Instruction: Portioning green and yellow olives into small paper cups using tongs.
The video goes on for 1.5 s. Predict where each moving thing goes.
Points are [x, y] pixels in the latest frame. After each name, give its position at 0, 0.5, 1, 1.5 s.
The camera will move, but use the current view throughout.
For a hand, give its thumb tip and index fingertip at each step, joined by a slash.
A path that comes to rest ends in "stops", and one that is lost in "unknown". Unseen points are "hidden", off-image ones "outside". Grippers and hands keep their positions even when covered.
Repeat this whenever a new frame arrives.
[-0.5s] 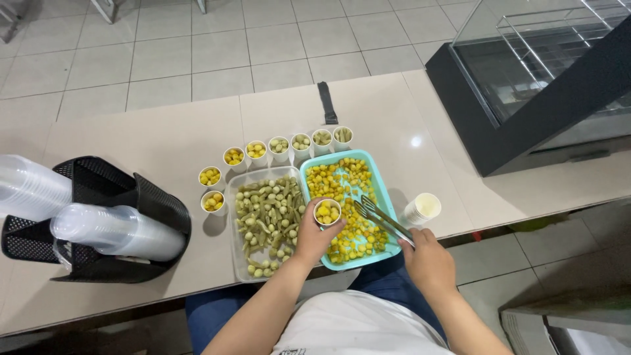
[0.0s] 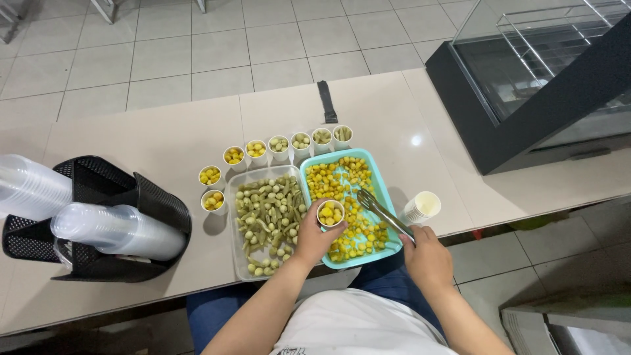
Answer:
metal tongs: [385, 214] [386, 220] [383, 207] [373, 222]
right hand: [403, 236]/[409, 230] [414, 244]/[415, 232] [402, 235]/[411, 224] [383, 250]/[399, 237]

